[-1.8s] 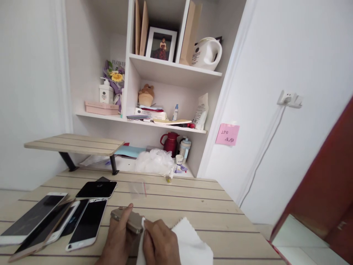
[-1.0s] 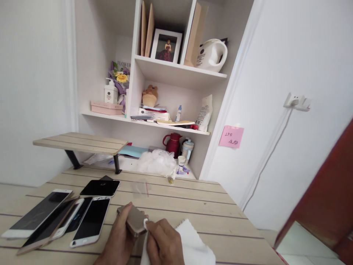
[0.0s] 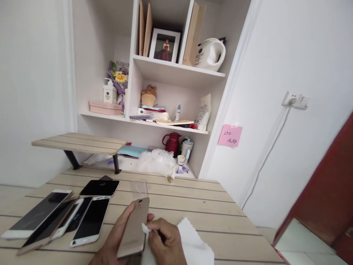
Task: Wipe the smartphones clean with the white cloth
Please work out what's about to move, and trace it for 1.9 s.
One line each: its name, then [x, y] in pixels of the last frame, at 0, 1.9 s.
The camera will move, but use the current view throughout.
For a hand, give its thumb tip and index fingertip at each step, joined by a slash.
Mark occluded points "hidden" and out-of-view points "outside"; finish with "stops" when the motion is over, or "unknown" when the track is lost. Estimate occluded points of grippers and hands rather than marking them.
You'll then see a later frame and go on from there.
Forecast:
gold smartphone: [134, 228] [137, 235]
left hand: [141, 206]/[148, 213] [143, 206]/[142, 222]
right hand: [152, 233]/[144, 233] [138, 247]/[131, 245]

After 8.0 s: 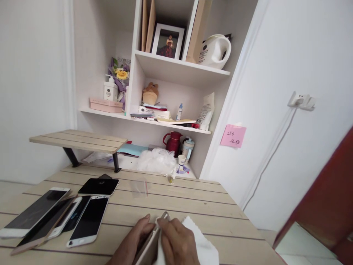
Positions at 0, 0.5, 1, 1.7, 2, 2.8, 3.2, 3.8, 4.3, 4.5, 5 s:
gold smartphone: [151, 243] [150, 248] [149, 251] [154, 240] [149, 249] [156, 229] [155, 231] [155, 230] [155, 230] [156, 229] [156, 226]
white cloth: [200, 247] [202, 249] [202, 252] [191, 250] [202, 251] [207, 252] [208, 251] [209, 251] [208, 250] [208, 250] [205, 249]
left hand: [154, 219]/[162, 223] [155, 217]/[162, 236] [154, 218]/[160, 237] [151, 214]/[162, 239] [158, 229]/[160, 240] [163, 241]/[166, 246] [160, 234]/[163, 216] [158, 236]/[164, 217] [157, 235]/[163, 218] [157, 235]/[162, 216] [156, 234]/[161, 213]
right hand: [162, 236]/[152, 226] [166, 233]/[157, 223] [166, 233]/[157, 223] [137, 261]/outside [163, 234]/[155, 227] [172, 231]/[163, 216] [172, 229]/[166, 213] [174, 228]/[165, 213] [172, 230]/[165, 213] [173, 224]/[165, 212] [168, 218]/[160, 221]

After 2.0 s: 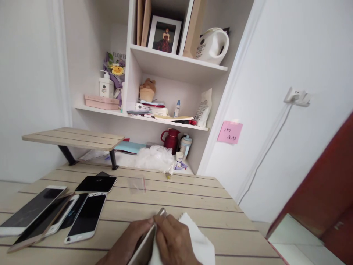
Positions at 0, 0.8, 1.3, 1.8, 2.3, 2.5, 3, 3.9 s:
gold smartphone: [146, 243] [152, 224] [152, 225] [152, 225] [152, 224] [152, 223] [153, 221] [145, 230]
left hand: [155, 223]/[157, 234] [159, 235]/[162, 239] [157, 229]/[160, 211] [155, 230]/[160, 212] [154, 230]/[160, 213] [154, 229]/[159, 211] [153, 228]/[158, 209] [157, 227]/[165, 228]
right hand: [160, 228]/[151, 222] [168, 225]/[160, 211] [168, 224]/[162, 208] [170, 222]/[162, 208] [168, 224]/[161, 209] [170, 218]/[162, 207] [165, 213]/[157, 216] [163, 224]/[155, 216]

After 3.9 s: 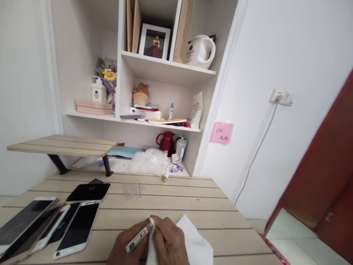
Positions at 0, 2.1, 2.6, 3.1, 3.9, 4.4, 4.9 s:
gold smartphone: [140, 237] [156, 233] [149, 231] [149, 233] [152, 227] stops
white cloth: [192, 244] hidden [201, 250] [195, 245] [192, 245] stops
left hand: [151, 233]/[159, 233] [151, 224]/[148, 237] [146, 224]/[150, 230] [149, 225]/[149, 237] [147, 224]/[145, 230] [148, 222]/[145, 234] [143, 219]/[144, 240]

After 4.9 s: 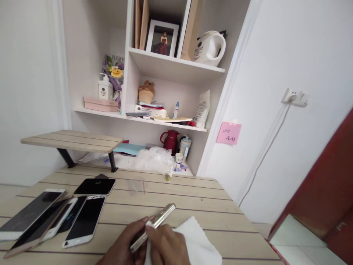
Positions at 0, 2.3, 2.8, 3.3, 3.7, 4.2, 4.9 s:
white cloth: [195, 244] hidden [196, 244] [196, 244] [202, 246] stops
left hand: [148, 216]/[148, 236] [146, 225]/[144, 222] [147, 216]/[147, 235] unknown

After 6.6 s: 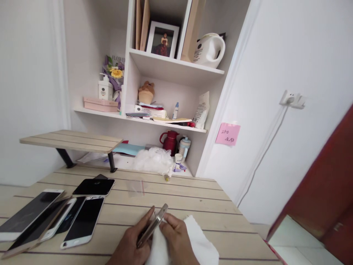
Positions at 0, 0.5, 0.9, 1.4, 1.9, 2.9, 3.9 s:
white cloth: [197, 244] [198, 243] [196, 242] [201, 245] [202, 245] [204, 246] [201, 244]
right hand: [161, 219]/[155, 214] [163, 218]/[157, 214] [159, 221]/[153, 218] [171, 222]/[163, 210] [170, 232]/[161, 214] [172, 226]/[165, 207] [167, 213]/[160, 213]

